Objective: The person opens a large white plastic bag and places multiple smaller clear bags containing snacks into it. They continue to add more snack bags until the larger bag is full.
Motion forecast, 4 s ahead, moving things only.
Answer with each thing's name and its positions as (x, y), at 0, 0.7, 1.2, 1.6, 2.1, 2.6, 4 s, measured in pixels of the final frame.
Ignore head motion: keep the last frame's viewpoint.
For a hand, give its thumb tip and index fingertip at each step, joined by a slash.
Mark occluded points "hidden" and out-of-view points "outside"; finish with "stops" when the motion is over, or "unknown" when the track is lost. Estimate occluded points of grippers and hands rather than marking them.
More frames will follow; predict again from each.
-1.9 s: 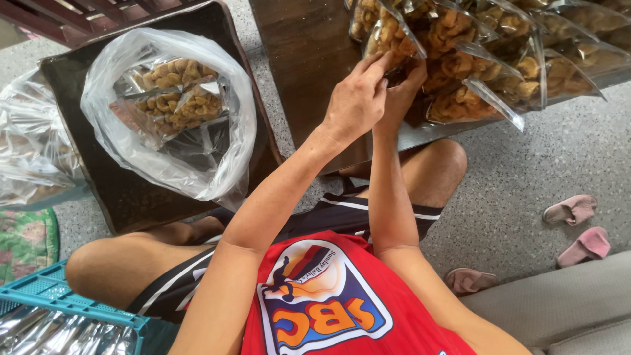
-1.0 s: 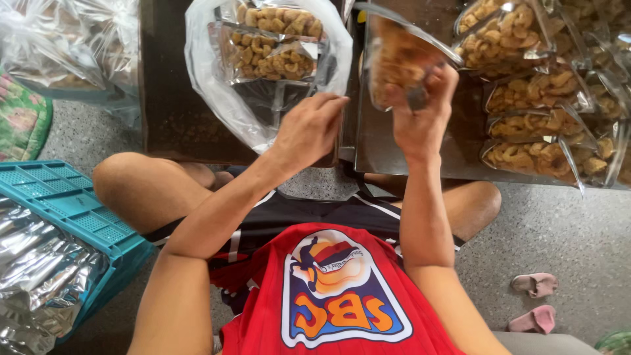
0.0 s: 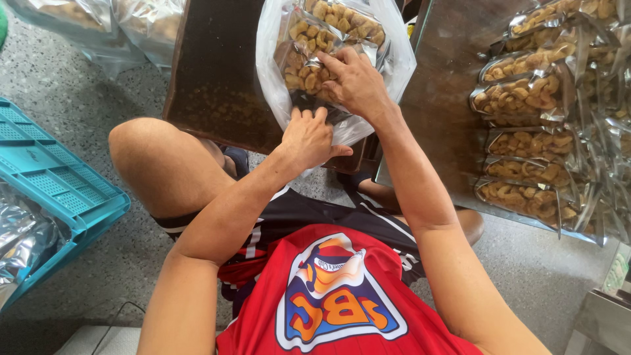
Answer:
large white plastic bag: (333, 64) (335, 75) (330, 69) (342, 55) (342, 54) (342, 54) (324, 60)
clear snack pouch: (315, 67) (329, 85) (349, 65) stops
clear snack pouch: (521, 97) (521, 97) (521, 97) (517, 117) (519, 130) (466, 119) (308, 95)
left hand: (351, 154)/(321, 136) (352, 157)/(337, 111) (361, 156)/(337, 135) (407, 151)/(405, 147) (514, 138)/(525, 93) (469, 134)/(477, 95) (315, 127)/(323, 122)
right hand: (324, 86)/(320, 53) (357, 75)/(354, 49) (420, 88)/(423, 62) (556, 133)/(581, 129) (566, 148)/(568, 146) (534, 127)/(562, 117) (338, 104)/(321, 77)

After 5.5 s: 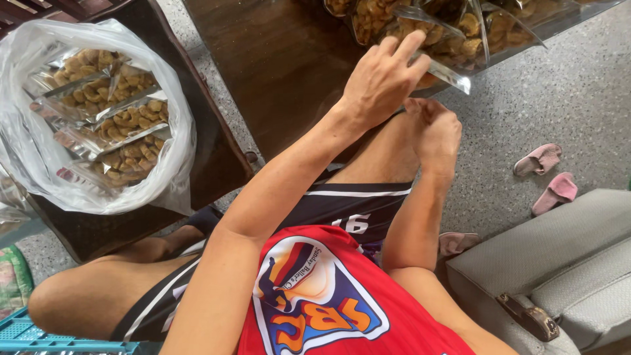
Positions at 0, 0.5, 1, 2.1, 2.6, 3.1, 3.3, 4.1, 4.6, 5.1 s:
large white plastic bag: (97, 116) (97, 116) (97, 116) (97, 116) (97, 116) (97, 116) (97, 116) (147, 162) (153, 157) (153, 147)
clear snack pouch: (128, 160) (128, 160) (121, 164) (136, 166) (109, 190) (107, 218) stops
clear snack pouch: (424, 57) (315, 90) (117, 102) (91, 140) (101, 161) (101, 156) (114, 159) (135, 146) stops
left hand: (410, 72)/(421, 54) (241, 89)/(228, 80) (75, 183)/(67, 170) (163, 174)/(120, 155) (151, 191)/(122, 161) (138, 195)/(133, 163) (61, 202)/(42, 181) (134, 212)/(131, 192) (146, 205)/(151, 190) (134, 195)/(141, 182)
right hand: (407, 102)/(415, 102) (290, 127)/(302, 84) (107, 147)/(92, 97) (103, 142)/(66, 126) (105, 168)/(60, 152) (141, 174)/(78, 166) (120, 154)/(84, 161) (222, 211)/(228, 207) (244, 190)/(260, 191) (207, 194)/(208, 201)

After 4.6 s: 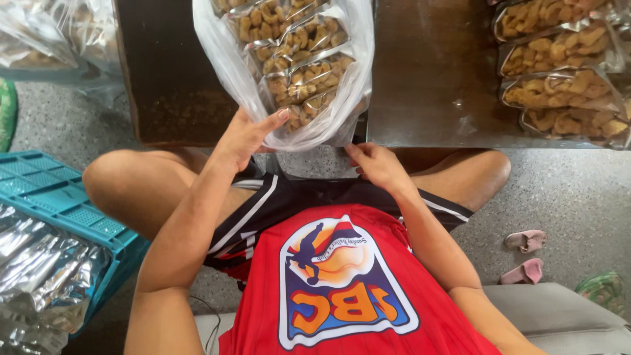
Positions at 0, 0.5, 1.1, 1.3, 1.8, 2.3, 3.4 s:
large white plastic bag: (286, 67) (293, 60) (279, 62) (287, 53) (279, 43) (301, 41) (395, 59)
left hand: (284, 112)/(277, 98) (269, 95)/(267, 85) (253, 80)/(241, 61) (253, 78)/(242, 42) (253, 70)/(245, 33) (265, 62)/(221, 17) (515, 28)/outside
right hand: (348, 147)/(350, 155) (307, 131)/(298, 137) (384, 74)/(373, 86) (353, 26)/(359, 17) outside outside unknown

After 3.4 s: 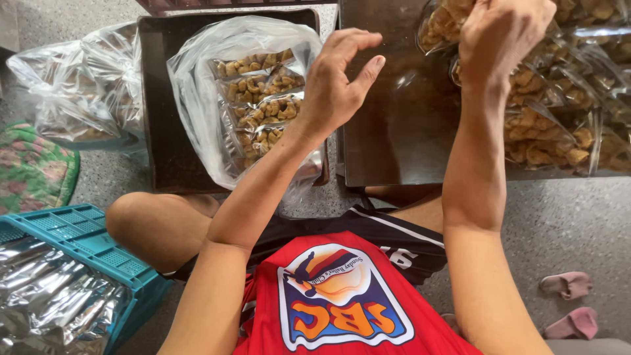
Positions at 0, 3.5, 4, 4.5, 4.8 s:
clear snack pouch: hidden (277, 46) (250, 48) stops
clear snack pouch: hidden (495, 61) (450, 63) (396, 66) (359, 68)
left hand: (382, 62)/(375, 37) (267, 61)/(267, 40) (387, 51)/(377, 56) (456, 84)/(456, 25) (354, 100)/(337, 39)

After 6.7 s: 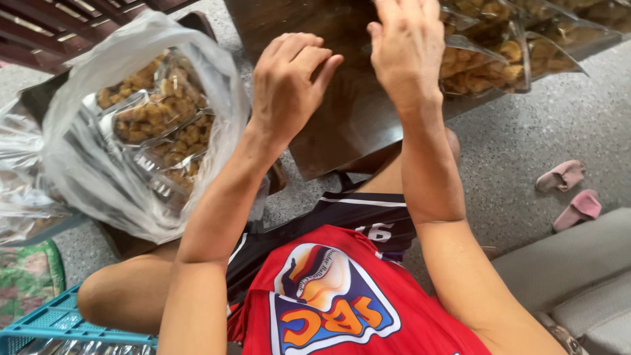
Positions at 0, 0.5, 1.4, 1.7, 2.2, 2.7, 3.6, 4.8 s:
large white plastic bag: (146, 128) (146, 128) (146, 128) (146, 128) (146, 128) (146, 128) (146, 128) (154, 166)
clear snack pouch: hidden hidden (166, 141) (178, 135) (154, 145) stops
clear snack pouch: hidden hidden (432, 67) (432, 67) (432, 67) (425, 65) (131, 163) (167, 187)
left hand: (336, 60)/(321, 56) (365, 61)/(345, 1) (156, 152)/(134, 134) (173, 155)/(152, 130) (262, 118)/(247, 99) (402, 97)/(400, 50) (109, 197)/(54, 184) (210, 214)/(205, 204)

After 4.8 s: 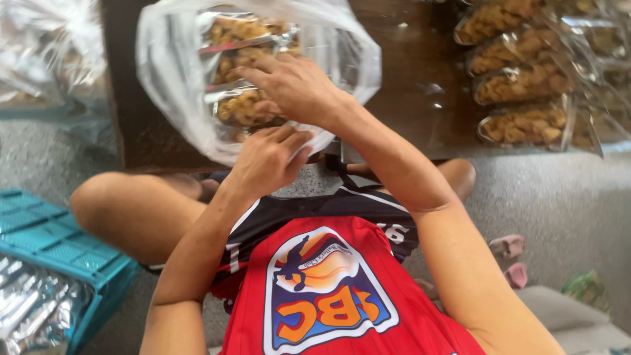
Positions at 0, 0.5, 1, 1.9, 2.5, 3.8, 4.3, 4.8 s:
large white plastic bag: (254, 77) (257, 60) (257, 60) (257, 60) (256, 86) (291, 81) (266, 78) (271, 79)
clear snack pouch: (251, 105) (266, 89) stops
clear snack pouch: (523, 128) (523, 128) (537, 115) (295, 70) (236, 75) (258, 117) stops
left hand: (308, 146)/(311, 134) (510, 120)/(529, 102) (562, 137)/(579, 116) (281, 115)/(232, 28) (223, 153)/(225, 135) (189, 81)/(113, 46) (194, 72)/(184, 60) (183, 46)/(192, 43)
right hand: (259, 108)/(241, 67) (526, 94)/(549, 73) (589, 112)/(607, 100) (344, 117)/(388, 31) (234, 100)/(210, 45) (295, 23)/outside (323, 46)/outside (357, 51)/(343, 4)

